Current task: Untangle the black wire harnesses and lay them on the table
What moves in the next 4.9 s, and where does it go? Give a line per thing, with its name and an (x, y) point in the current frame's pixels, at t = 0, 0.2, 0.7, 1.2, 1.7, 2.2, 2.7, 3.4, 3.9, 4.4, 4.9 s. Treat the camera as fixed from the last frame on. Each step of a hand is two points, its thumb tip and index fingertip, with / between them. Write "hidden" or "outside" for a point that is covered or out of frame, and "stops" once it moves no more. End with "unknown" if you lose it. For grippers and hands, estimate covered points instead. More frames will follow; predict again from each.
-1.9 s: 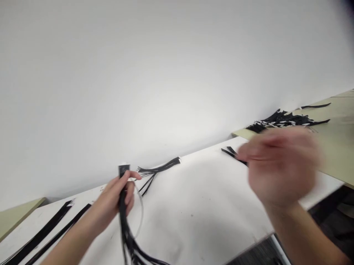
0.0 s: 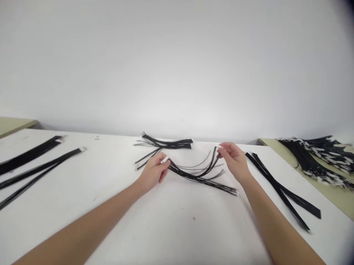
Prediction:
black wire harness with white connectors: (198, 177) (195, 195) (183, 212) (182, 206) (179, 200) (181, 202) (184, 204) (190, 203) (190, 200) (184, 204) (184, 203)
left hand: (171, 161)/(168, 163) (177, 173)/(177, 174) (182, 172)/(177, 180) (177, 161)/(176, 171) (175, 158)/(172, 171) (175, 157)/(171, 170) (179, 161)/(172, 174) (175, 159)/(174, 171) (176, 159)/(177, 168) (180, 162)/(179, 174) (184, 166)/(183, 180)
right hand: (218, 149)/(218, 148) (204, 155)/(204, 153) (184, 180)/(180, 168) (190, 174)/(188, 169) (178, 188)/(180, 191) (177, 184)/(184, 199) (173, 201)/(185, 204) (184, 179)/(188, 180) (189, 176)/(188, 177) (190, 180)/(191, 184) (204, 178)/(201, 178)

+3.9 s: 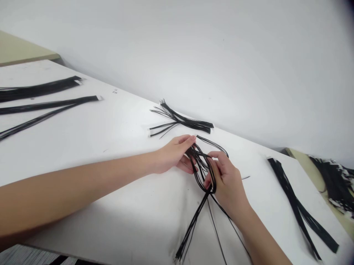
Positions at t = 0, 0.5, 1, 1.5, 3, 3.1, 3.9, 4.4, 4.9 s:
black wire harness with white connectors: (204, 184) (196, 186) (196, 185) (208, 182) (203, 180) (203, 181) (197, 188) (201, 181) (205, 179)
left hand: (200, 135)/(196, 147) (204, 140)/(196, 154) (209, 147)/(200, 161) (205, 142)/(202, 157) (197, 139)/(201, 154) (198, 140)/(202, 155) (204, 155)/(200, 169) (200, 149)/(199, 161) (201, 145)/(203, 161)
right hand: (209, 159)/(205, 159) (210, 164)/(208, 168) (229, 167)/(222, 166) (238, 156)/(235, 156) (233, 148)/(231, 154) (234, 147)/(232, 152) (219, 154)/(222, 142) (219, 155)/(241, 137) (210, 164)/(209, 166)

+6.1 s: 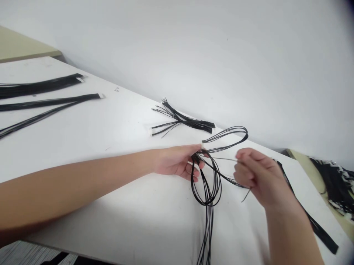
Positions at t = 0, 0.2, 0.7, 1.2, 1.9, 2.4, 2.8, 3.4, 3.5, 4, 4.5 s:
black wire harness with white connectors: (210, 177) (209, 177) (209, 178) (209, 178) (208, 180) (205, 185) (205, 185) (208, 178) (209, 173) (211, 165) (212, 165)
left hand: (204, 143)/(207, 157) (202, 144)/(205, 159) (203, 147)/(201, 163) (204, 148)/(201, 164) (206, 150)/(201, 168) (207, 154)/(201, 172) (205, 157)/(201, 173) (201, 149)/(202, 165) (199, 146)/(202, 160) (197, 142)/(203, 153) (197, 142)/(204, 156)
right hand: (240, 157)/(237, 160) (276, 151)/(269, 147) (267, 152)/(263, 154) (224, 164)/(226, 172) (224, 157)/(220, 156) (216, 158)/(215, 157) (213, 160)/(210, 160) (216, 155)/(225, 148) (218, 156)/(229, 152) (205, 166)/(204, 166) (206, 163)/(205, 164)

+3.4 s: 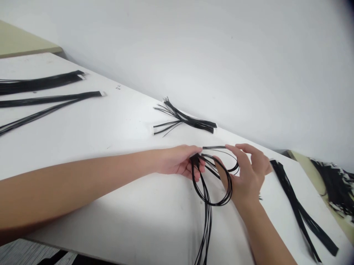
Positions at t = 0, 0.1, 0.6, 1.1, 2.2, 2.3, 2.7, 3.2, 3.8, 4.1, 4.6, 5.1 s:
black wire harness with white connectors: (210, 179) (211, 174) (213, 165) (214, 166) (215, 170) (215, 170) (213, 175) (211, 173) (211, 178) stops
left hand: (203, 150)/(204, 165) (201, 146)/(204, 161) (199, 142)/(205, 154) (199, 142)/(206, 157) (203, 144)/(207, 162) (203, 145)/(207, 162) (203, 146)/(205, 162) (201, 147)/(201, 161) (206, 149)/(203, 165) stops
right hand: (218, 156)/(227, 149) (220, 156)/(232, 153) (206, 167)/(206, 166) (208, 164)/(207, 164) (213, 164)/(211, 167) (213, 163)/(211, 168) (227, 156)/(224, 158) (298, 146)/(283, 150) (223, 161)/(226, 170) (223, 162)/(226, 171) (223, 162)/(226, 170) (226, 163)/(226, 168)

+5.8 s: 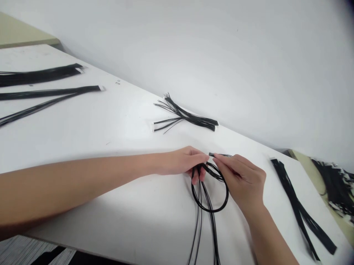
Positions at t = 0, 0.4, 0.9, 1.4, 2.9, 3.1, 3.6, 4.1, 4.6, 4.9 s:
black wire harness with white connectors: (209, 186) (207, 188) (207, 190) (212, 172) (217, 170) (218, 168) (215, 166) (215, 168) (215, 169) (215, 173)
left hand: (212, 158)/(205, 175) (212, 161)/(203, 179) (212, 162)/(202, 179) (202, 144)/(202, 157) (206, 141)/(210, 156) (205, 140)/(210, 155) (204, 142)/(207, 155) (204, 144)/(207, 157) (205, 144)/(207, 157) (206, 146)/(207, 161)
right hand: (219, 162)/(213, 157) (218, 162)/(211, 159) (216, 164)/(211, 162) (228, 155)/(239, 152) (217, 160)/(226, 153) (217, 160)/(226, 151) (251, 156)/(255, 144) (279, 168)/(273, 143) (301, 144)/(292, 139) (300, 145)/(290, 147)

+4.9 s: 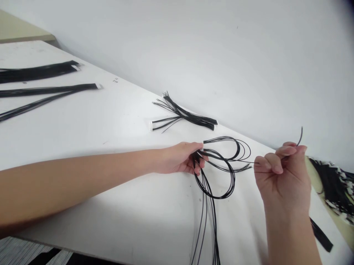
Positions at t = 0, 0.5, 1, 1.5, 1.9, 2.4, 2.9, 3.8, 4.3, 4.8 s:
black wire harness with white connectors: (215, 172) (214, 174) (214, 175) (214, 176) (211, 182) (209, 184) (214, 170) (216, 163) (217, 166) (217, 168)
left hand: (205, 145)/(206, 160) (208, 146)/(205, 163) (208, 149)/(206, 165) (208, 150)/(206, 167) (211, 154)/(206, 171) (210, 159)/(204, 175) (203, 144)/(204, 158) (201, 141)/(206, 152) (202, 142)/(207, 155) (202, 143)/(203, 156)
right hand: (300, 143)/(289, 146) (232, 162)/(233, 164) (232, 162)/(232, 164) (231, 160)/(232, 162) (221, 158)/(219, 159) (216, 158)/(213, 161) (229, 151)/(239, 150) (208, 168)/(211, 175) (238, 153)/(233, 154) (299, 143)/(282, 146)

